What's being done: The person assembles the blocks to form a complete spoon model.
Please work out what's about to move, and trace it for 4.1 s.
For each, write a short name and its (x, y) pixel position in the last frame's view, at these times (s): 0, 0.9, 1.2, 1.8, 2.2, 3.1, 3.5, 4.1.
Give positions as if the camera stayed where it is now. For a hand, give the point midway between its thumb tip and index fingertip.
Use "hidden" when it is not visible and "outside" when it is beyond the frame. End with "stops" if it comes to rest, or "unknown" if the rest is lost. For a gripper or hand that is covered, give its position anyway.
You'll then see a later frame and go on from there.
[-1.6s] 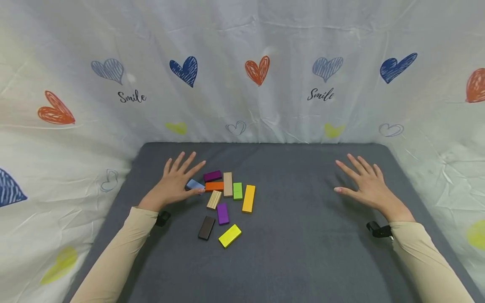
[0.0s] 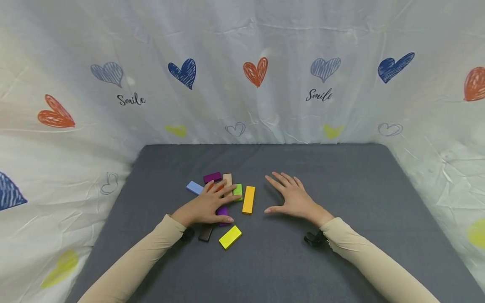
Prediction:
long yellow-orange block: (249, 199) (249, 199) (249, 199) (248, 200) (252, 198) (284, 197) (293, 198) (295, 198)
right hand: (264, 194) (246, 201) (245, 201) (244, 201) (248, 199) (281, 199) (290, 200) (292, 199)

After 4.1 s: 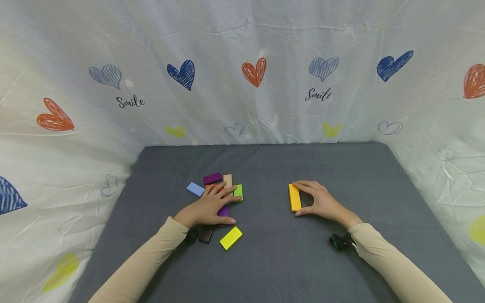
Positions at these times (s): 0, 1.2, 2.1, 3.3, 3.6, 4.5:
lime green block: (239, 192) (239, 192) (239, 192) (239, 190) (243, 186) (269, 176)

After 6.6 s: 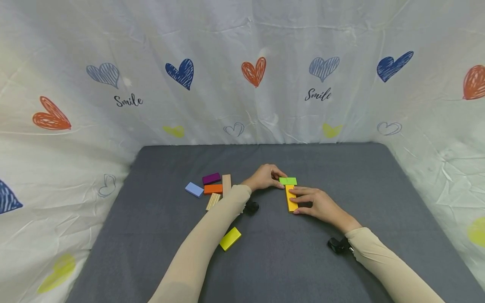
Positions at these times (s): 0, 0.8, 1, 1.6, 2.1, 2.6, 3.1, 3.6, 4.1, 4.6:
long plain wooden block: (227, 184) (227, 184) (227, 184) (227, 184) (227, 184) (226, 186) (233, 189) (233, 182) (253, 183) (253, 183)
left hand: (283, 182) (284, 183) (283, 183) (255, 166) (224, 181) (225, 185) (232, 188) (231, 182) (234, 181) (251, 182)

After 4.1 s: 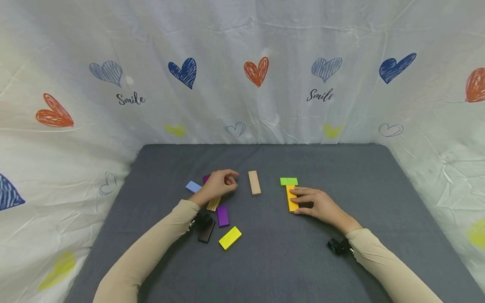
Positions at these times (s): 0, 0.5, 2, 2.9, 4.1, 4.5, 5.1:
long plain wooden block: (255, 183) (255, 183) (271, 169) (288, 172) stops
left hand: (235, 180) (252, 181) (263, 175) (277, 173) stops

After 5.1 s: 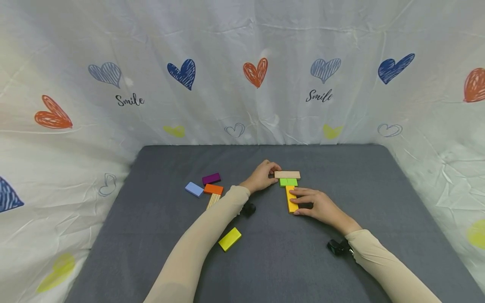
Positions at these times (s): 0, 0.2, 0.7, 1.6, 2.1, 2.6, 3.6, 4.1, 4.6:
red-orange block: (214, 189) (214, 189) (214, 189) (214, 189) (214, 189) (214, 189) (218, 184) (228, 183) (256, 192)
left hand: (277, 176) (276, 176) (258, 171) (213, 183) (211, 189) (212, 191) (214, 186) (225, 185) (254, 194)

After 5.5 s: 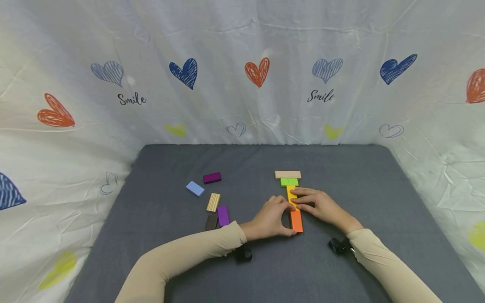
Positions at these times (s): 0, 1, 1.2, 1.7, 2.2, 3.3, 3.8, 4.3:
left hand: (293, 223) (293, 223) (293, 224) (265, 203) (222, 192) (211, 202) (211, 203) (218, 200)

